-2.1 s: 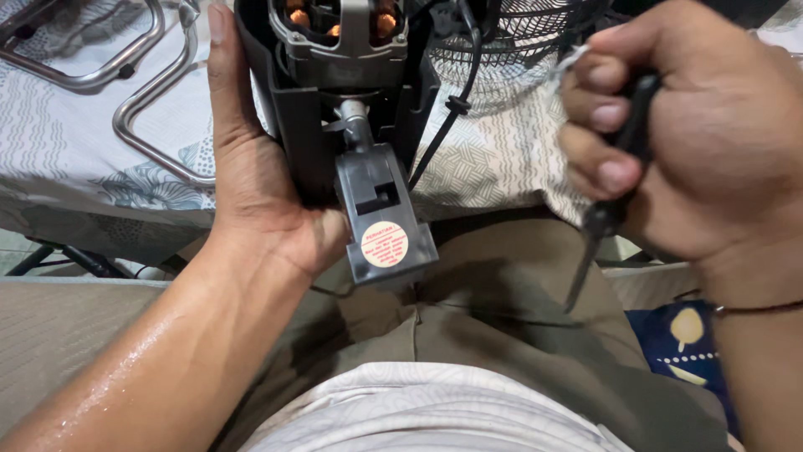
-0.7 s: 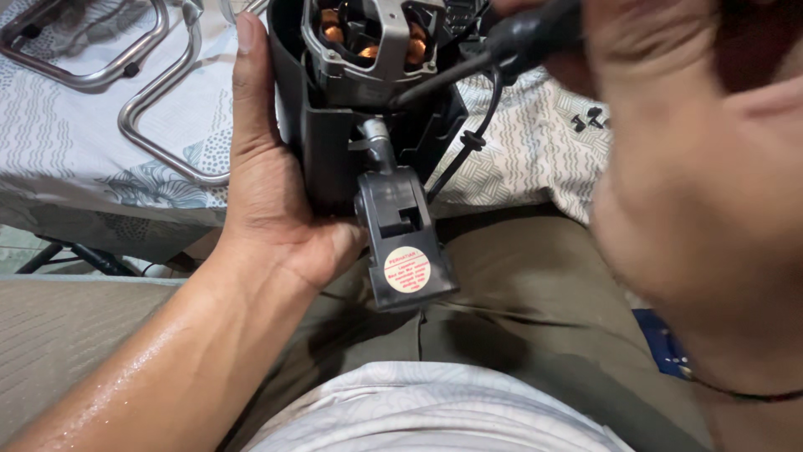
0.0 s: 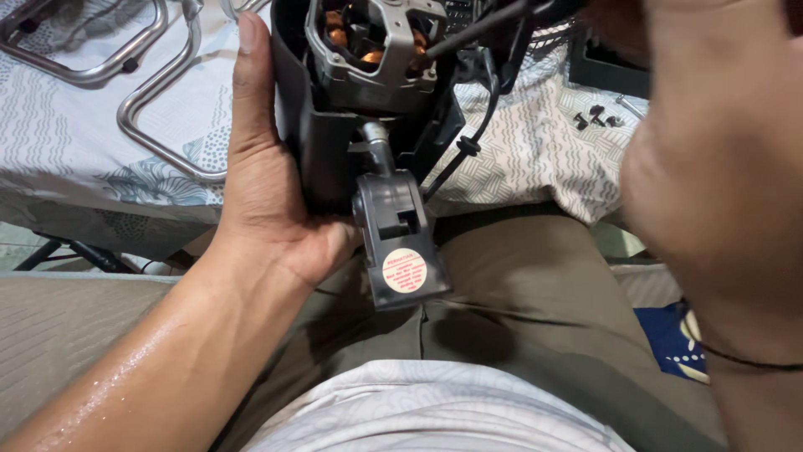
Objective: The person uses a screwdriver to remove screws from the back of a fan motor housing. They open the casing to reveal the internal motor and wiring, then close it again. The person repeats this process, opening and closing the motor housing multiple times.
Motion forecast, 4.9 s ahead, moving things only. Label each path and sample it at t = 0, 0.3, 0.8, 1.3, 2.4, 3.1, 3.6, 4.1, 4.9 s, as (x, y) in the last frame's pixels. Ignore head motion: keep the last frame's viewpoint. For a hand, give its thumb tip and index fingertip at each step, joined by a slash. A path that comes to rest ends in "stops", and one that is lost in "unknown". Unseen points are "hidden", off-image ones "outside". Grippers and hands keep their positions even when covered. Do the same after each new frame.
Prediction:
black fan motor housing with motor: (361, 100) (367, 107) (373, 115) (375, 122) (356, 156) (363, 155) (363, 154) (362, 158) (361, 160)
black vented motor cover: (483, 31) (492, 31) (495, 37) (496, 43) (460, 85) (467, 80) (452, 37) (455, 38) (451, 93)
black-handled screwdriver: (533, 13) (537, 2) (554, 3) (562, 10) (582, 25) (600, 19) (524, 38) (527, 33) outside
left hand: (234, 14)/(367, 34) (237, 12)/(369, 36) (258, 15)/(378, 45) (254, 28)/(375, 59) (264, 84)/(371, 109) (266, 80)/(372, 105) (259, 79)/(371, 100) (265, 88)/(371, 107) (265, 86)/(368, 105)
right hand: (671, 62)/(632, 0) (672, 50)/outside (645, 49)/outside (631, 44)/outside (540, 13)/outside (571, 24)/outside (463, 55)/outside (483, 43)/outside outside

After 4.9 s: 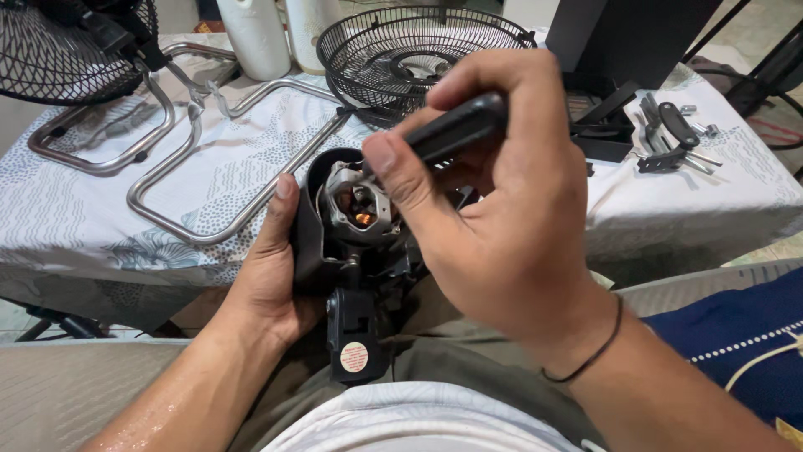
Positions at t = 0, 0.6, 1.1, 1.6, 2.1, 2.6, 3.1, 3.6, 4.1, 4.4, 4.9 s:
black vented motor cover: (418, 171) (418, 199) (420, 197) (427, 189) (431, 189) (441, 178) (443, 179) (441, 178) (423, 198) (424, 202) (424, 183)
black-handled screwdriver: (433, 141) (455, 138) (456, 133) (441, 126) (449, 122) (474, 92) (474, 92) (462, 79) (388, 110) (367, 88) (370, 128)
right hand: (368, 142)/(440, 105) (422, 123)/(489, 72) (419, 117)/(489, 59) (425, 98)/(476, 3) (437, 111)/(489, 28) (470, 67)/(529, 5) (472, 87)/(525, 20) (458, 58)/(509, 31) (374, 92)/(409, 42) (362, 63)/(375, 59) (340, 139)/(378, 93)

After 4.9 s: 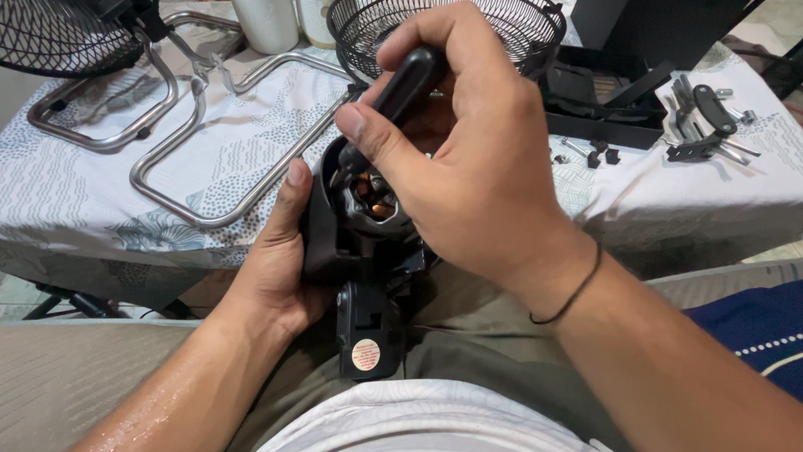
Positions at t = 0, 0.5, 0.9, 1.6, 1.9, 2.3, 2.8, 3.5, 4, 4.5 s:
black fan motor housing with motor: (361, 213) (361, 208) (353, 206) (357, 206) (368, 207) (375, 206) (366, 207) (382, 136) (391, 161) (312, 121)
black vented motor cover: (439, 173) (439, 153) (439, 137) (442, 140) (455, 159) (454, 161) (453, 176) (517, 116) (530, 120) (397, 80)
black-handled screwdriver: (386, 113) (428, 140) (491, 179) (476, 194) (521, 165) (489, 190) (674, 135) (535, 239) (536, 243) (475, 234)
left hand: (290, 160)/(372, 166) (286, 161)/(366, 166) (263, 167)/(360, 162) (268, 166)/(366, 165) (292, 161)/(379, 168) (309, 160)/(379, 171) (293, 166)/(369, 168) (289, 84)/(370, 81) (310, 100)/(384, 106) (202, 65)/(332, 66)
right hand: (353, 125)/(396, 74) (385, 150)/(426, 101) (474, 172)/(526, 120) (441, 187)/(484, 136) (495, 142)/(558, 109) (449, 193)/(491, 155) (732, 36)/(681, 81) (597, 59)/(494, 104) (622, 56)/(498, 106) (423, 161)/(406, 158)

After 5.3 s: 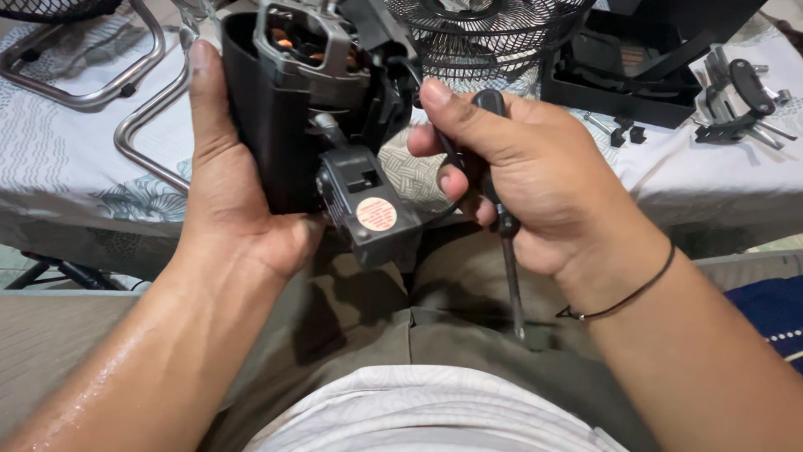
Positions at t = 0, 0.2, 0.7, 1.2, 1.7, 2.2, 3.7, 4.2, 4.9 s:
black fan motor housing with motor: (301, 107) (313, 112) (326, 107) (333, 109) (339, 113) (311, 92) (360, 139) (370, 144) (374, 135)
black vented motor cover: (386, 44) (400, 58) (411, 57) (412, 58) (424, 68) (414, 54) (491, 95) (497, 90) (511, 87)
black-handled screwdriver: (504, 211) (500, 214) (500, 216) (509, 220) (501, 222) (517, 192) hidden hidden hidden
left hand: (180, 36)/(311, 48) (203, 37)/(320, 52) (223, 31)/(324, 51) (236, 39)/(321, 51) (259, 44)/(326, 53) (216, 19)/(295, 15) (287, 56)/(360, 84) (306, 57)/(372, 86) (298, 50)/(368, 66)
right hand: (442, 88)/(431, 129) (460, 92)/(445, 128) (447, 114)/(436, 125) (452, 111)/(440, 134) (429, 143)/(429, 140) (526, 80)/(498, 88) (550, 28)/(432, 84) (528, 79)/(466, 98) (536, 90)/(494, 90)

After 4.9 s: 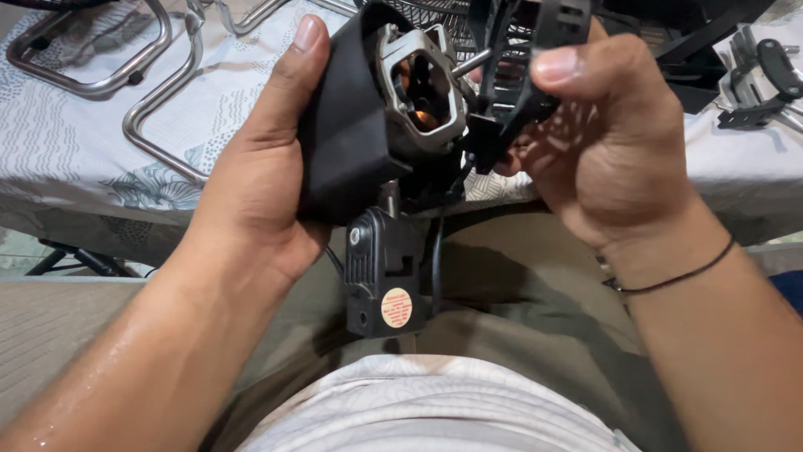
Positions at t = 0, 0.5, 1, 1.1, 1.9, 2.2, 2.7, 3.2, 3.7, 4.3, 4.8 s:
black fan motor housing with motor: (383, 119) (380, 130) (376, 126) (376, 126) (379, 113) (380, 117) (386, 131) (394, 159) (386, 164) (401, 181) (368, 195)
black vented motor cover: (527, 69) (492, 68) (520, 90) (520, 89) (555, 70) (546, 73) (559, 88) (583, 70) (601, 60) (557, 84) (522, 98)
left hand: (305, 28)/(378, 47) (320, 45)/(383, 72) (337, 37)/(386, 72) (340, 42)/(385, 73) (259, 19)/(375, 39) (276, 24)/(361, 36) (296, 37)/(388, 70) (295, 72)/(377, 92) (248, 99)/(370, 102) (308, 125)/(387, 119) (267, 139)/(355, 145)
right hand: (553, 72)/(509, 72) (475, 123)/(481, 1) (512, 162)/outside (516, 177)/(510, 14) (645, 42)/(527, 14) (627, 60)/(529, 45) (658, 93)/(555, 55) (681, 62)/(574, 30) (708, 15)/(547, 1) (598, 45)/(512, 9) (535, 189)/(465, 104)

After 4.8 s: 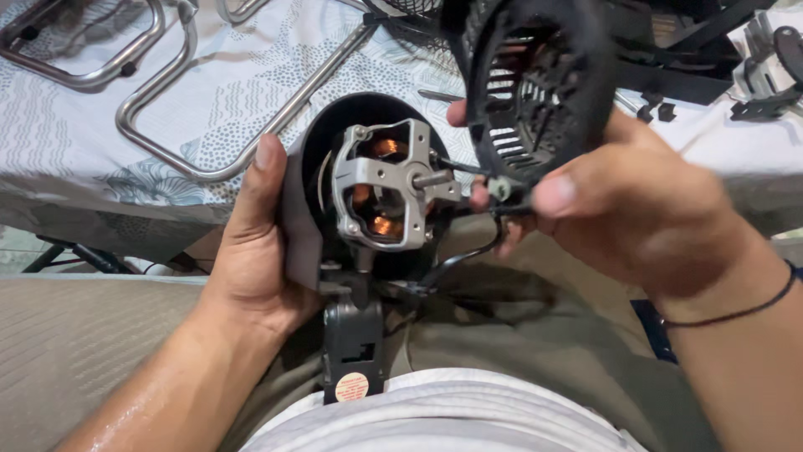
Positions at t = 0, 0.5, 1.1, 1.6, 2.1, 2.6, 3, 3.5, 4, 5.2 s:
black fan motor housing with motor: (370, 195) (362, 195) (352, 189) (369, 188) (372, 172) (361, 163) (345, 159) (336, 163) (335, 163) (342, 177)
black vented motor cover: (533, 94) (485, 130) (476, 131) (477, 117) (432, 99) (435, 87) (397, 85) (381, 89) (376, 98) (382, 127)
left hand: (263, 138)/(357, 141) (265, 136)/(359, 146) (270, 127)/(345, 133) (301, 121)/(367, 138) (300, 101)/(370, 116) (284, 78)/(364, 84) (257, 60)/(355, 78) (240, 64)/(349, 75) (258, 90)/(348, 87) (272, 114)/(343, 110)
right hand: (547, 192)/(472, 100) (469, 236)/(454, 132) (489, 228)/(448, 154) (500, 159)/(442, 164) (436, 137)/(426, 133) (371, 182)/(497, 38) (361, 203)/(465, 10) (333, 203)/(435, 4) (328, 208)/(440, 37) (376, 264)/(430, 49)

